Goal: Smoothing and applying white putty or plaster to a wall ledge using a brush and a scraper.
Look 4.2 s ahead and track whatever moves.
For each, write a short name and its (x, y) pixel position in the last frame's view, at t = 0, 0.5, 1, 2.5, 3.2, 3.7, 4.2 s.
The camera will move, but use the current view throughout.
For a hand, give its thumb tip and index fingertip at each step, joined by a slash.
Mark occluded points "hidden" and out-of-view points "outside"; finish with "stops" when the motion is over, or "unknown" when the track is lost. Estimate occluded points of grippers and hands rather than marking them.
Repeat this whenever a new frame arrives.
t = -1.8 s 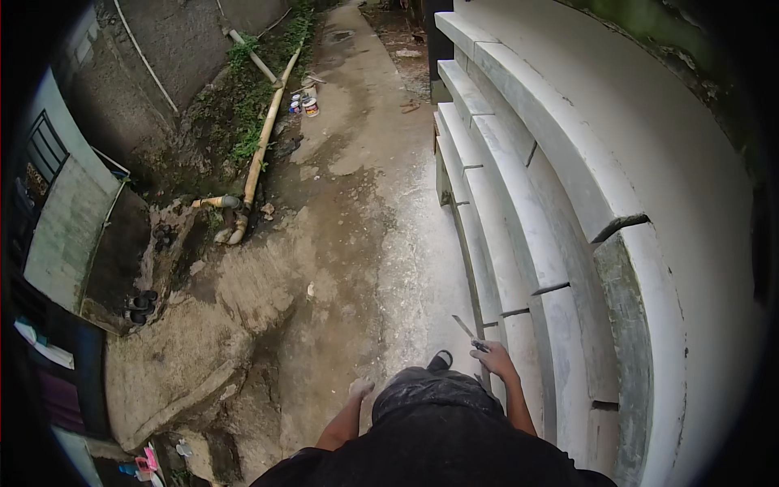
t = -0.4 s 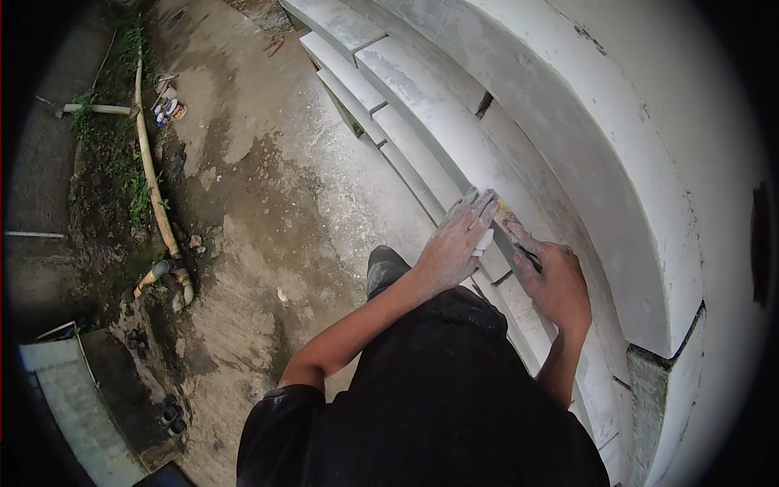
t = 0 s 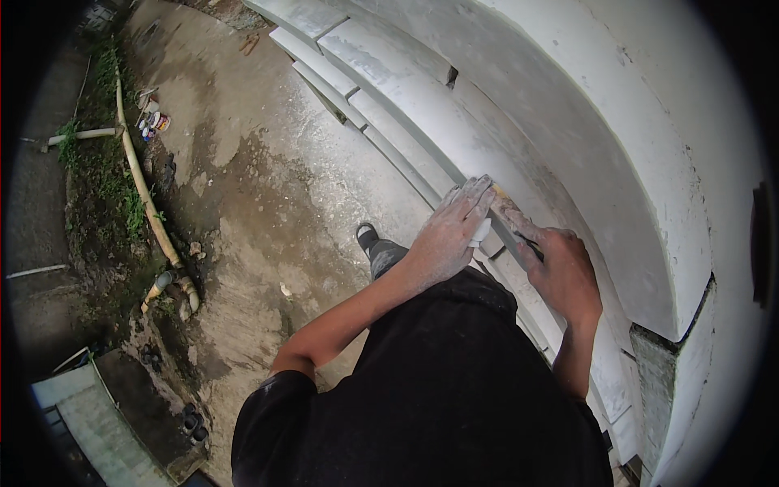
metal putty scraper with black handle: (512, 215) (516, 225) (521, 213) (521, 207) (545, 240) (531, 220) (544, 245)
folded white sandpaper: (481, 233) (489, 244) (493, 248) (498, 243) (519, 273) (503, 255) (516, 283)
left hand: (468, 236)/(492, 187) (476, 251)/(497, 204) (478, 255)/(504, 205) (479, 250)/(504, 199) (498, 278)/(529, 231) (486, 259)/(510, 212) (495, 287)/(528, 241)
right hand: (526, 253)/(524, 233) (528, 255)/(526, 233) (533, 248)/(527, 219) (540, 243)/(534, 219) (558, 272)/(558, 255) (544, 255)/(543, 229) (552, 279)/(549, 256)

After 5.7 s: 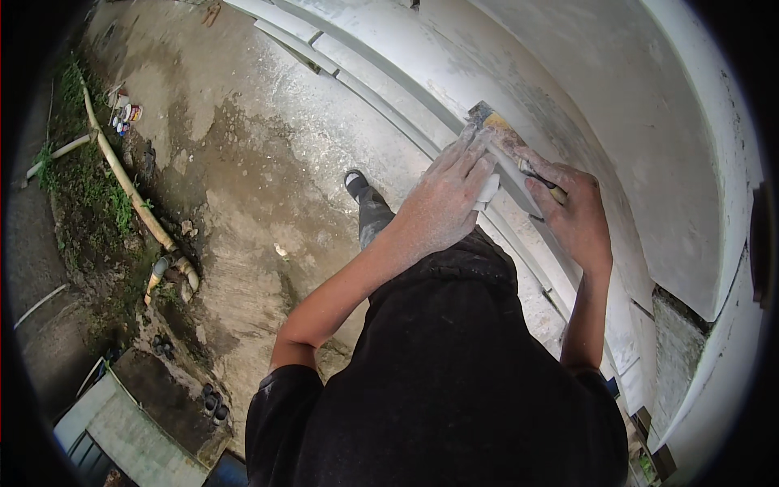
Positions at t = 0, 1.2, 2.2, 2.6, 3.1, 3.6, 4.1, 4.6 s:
metal putty scraper with black handle: (512, 146) (497, 137) (489, 120) (450, 100) (464, 106) (487, 116) (493, 121) (507, 129)
folded white sandpaper: (488, 190) (468, 177) (466, 152) (435, 122) (449, 133) (469, 152) (474, 161) (485, 181)
left hand: (466, 201)/(490, 155) (456, 183)/(480, 124) (454, 158)/(477, 112) (427, 132)/(439, 81) (439, 143)/(451, 89) (453, 162)/(478, 106) (461, 169)/(487, 113) (475, 190)/(493, 128)
right hand: (531, 186)/(529, 170) (516, 172)/(504, 140) (499, 147)/(494, 125) (466, 125)/(461, 102) (486, 136)/(479, 112) (503, 141)/(495, 116) (508, 153)/(499, 126) (529, 161)/(528, 136)

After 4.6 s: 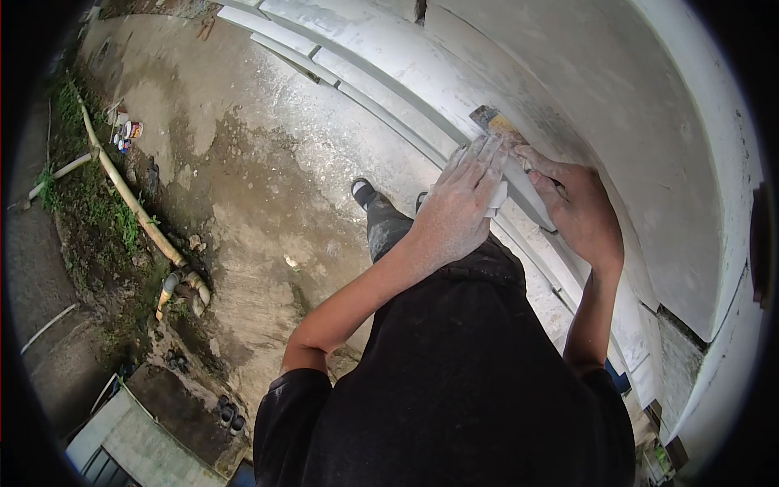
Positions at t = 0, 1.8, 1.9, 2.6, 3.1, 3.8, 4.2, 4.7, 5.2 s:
metal putty scraper with black handle: (516, 145) (510, 145) (509, 147) (518, 157) (525, 165) (516, 161) (513, 161) (519, 169) (512, 152)
folded white sandpaper: (497, 197) (491, 179) (490, 183) (496, 191) (505, 202) (492, 194) (487, 193) (492, 203) (482, 187)
left hand: (486, 206)/(502, 145) (479, 197)/(497, 139) (477, 198)/(495, 140) (480, 200)/(500, 145) (483, 207)/(506, 157) (471, 203)/(491, 147) (469, 204)/(496, 150) (469, 207)/(498, 151) (467, 199)/(488, 144)
right hand: (539, 176)/(536, 150) (530, 182)/(521, 158) (530, 183)/(522, 159) (535, 188)/(530, 165) (542, 193)/(537, 169) (531, 189)/(528, 173) (533, 203)/(531, 190) (533, 202)/(531, 195) (532, 190)/(529, 167)

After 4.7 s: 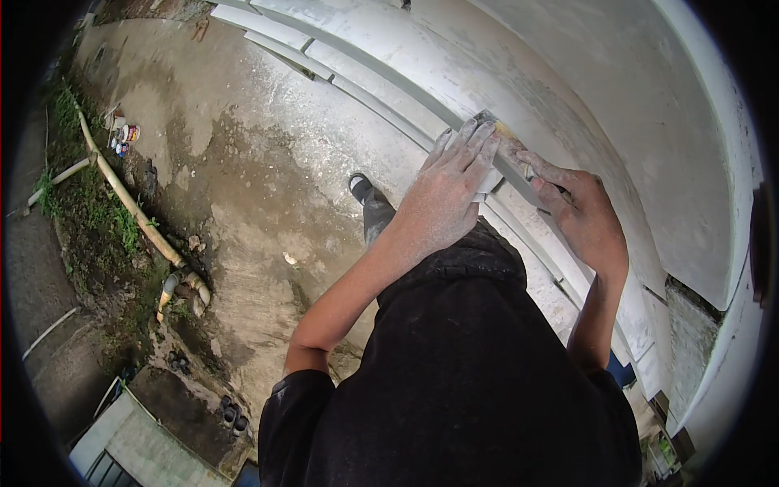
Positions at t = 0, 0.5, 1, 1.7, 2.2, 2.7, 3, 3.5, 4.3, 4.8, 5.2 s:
metal putty scraper with black handle: (515, 149) (506, 132) (500, 129) (491, 123) (501, 140) (493, 117) (521, 150) (575, 180) (544, 184) (519, 153) (517, 144)
folded white sandpaper: (488, 184) (477, 168) (477, 172) (469, 159) (480, 173) (475, 143) (499, 187) (501, 193) (401, 92) (463, 174) (491, 181)
left hand: (464, 189)/(492, 130) (462, 181)/(481, 124) (459, 179)/(477, 121) (456, 175)/(474, 116) (460, 177)/(478, 119) (455, 159)/(477, 101) (475, 188)/(502, 135) (482, 192)/(510, 146) (389, 95)/(411, 54) (451, 171)/(467, 137) (471, 179)/(500, 125)
right hand: (530, 181)/(528, 176) (529, 169)/(525, 147) (523, 161)/(517, 143) (515, 161)/(516, 149) (514, 170)/(506, 148) (517, 152)/(512, 130) (536, 183)/(532, 163) (586, 220)/(587, 192) (563, 222)/(562, 187) (523, 188)/(525, 144) (507, 169)/(517, 134)

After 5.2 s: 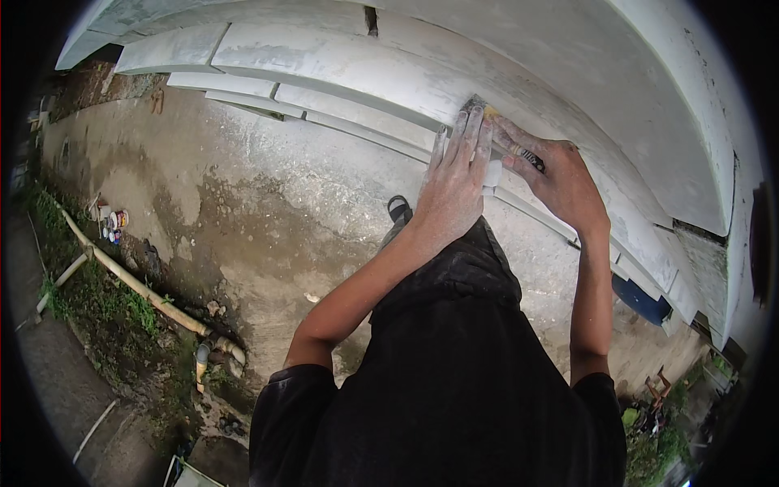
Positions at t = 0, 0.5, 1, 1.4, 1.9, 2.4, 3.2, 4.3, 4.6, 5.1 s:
metal putty scraper with black handle: (506, 136) (511, 133) (525, 136) (515, 130) (508, 124) (513, 130) (493, 119) (502, 130) (500, 125) (489, 120)
folded white sandpaper: (492, 177) (495, 174) (509, 181) (499, 175) (490, 169) (502, 176) (485, 164) (491, 173) (492, 171) (474, 164)
left hand: (473, 180)/(486, 124) (475, 179)/(486, 122) (489, 184)/(496, 130) (482, 171)/(486, 124) (476, 171)/(482, 124) (477, 181)/(491, 130) (464, 173)/(473, 116) (470, 176)/(474, 122) (468, 174)/(471, 123) (451, 173)/(464, 114)
right hand: (505, 162)/(503, 126) (532, 164)/(516, 134) (543, 167)/(524, 135) (532, 160)/(525, 140) (532, 156)/(514, 131) (538, 161)/(530, 138) (520, 147)/(517, 131) (525, 153)/(524, 143) (525, 151)/(522, 139) (514, 140)/(508, 126)

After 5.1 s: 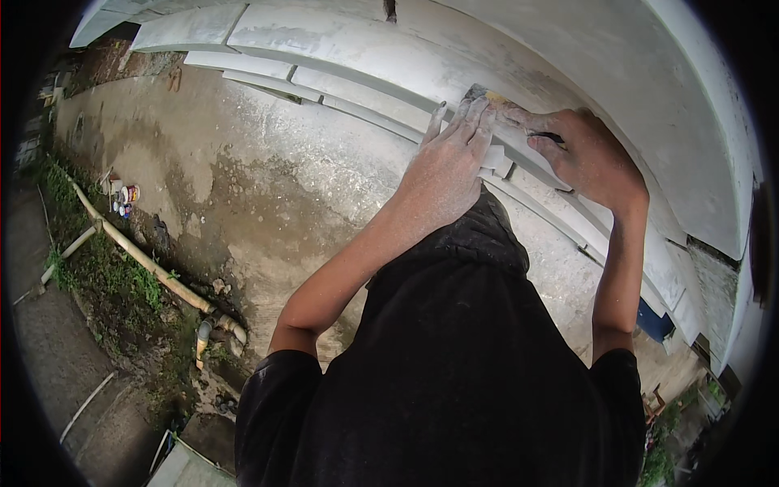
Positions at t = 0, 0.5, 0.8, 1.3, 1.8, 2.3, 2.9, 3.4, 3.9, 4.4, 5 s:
metal putty scraper with black handle: (511, 114) (503, 98) (486, 97) (498, 97) (542, 149) (550, 158) (522, 161) (539, 162) (532, 158) (526, 146) (513, 134)
folded white sandpaper: (493, 158) (478, 143) (470, 137) (444, 133) (311, 74) (310, 76) (461, 173) (506, 200) (502, 195) (506, 189) (498, 181)
left hand: (468, 165)/(486, 106) (454, 148)/(471, 92) (446, 147)/(459, 89) (427, 146)/(438, 90) (306, 90)/(329, 46) (329, 87)/(330, 42) (436, 170)/(469, 118) (482, 201)/(509, 149) (477, 198)/(508, 147) (478, 188)/(498, 136) (468, 181)/(493, 125)
right hand: (535, 137)/(531, 123) (524, 121)/(521, 105) (511, 128)/(509, 111) (521, 134)/(513, 105) (558, 200)/(553, 155) (552, 203)/(555, 164) (538, 198)/(541, 185) (558, 196)/(561, 187) (555, 190)/(552, 178) (545, 174)/(537, 165) (538, 157)/(535, 156)

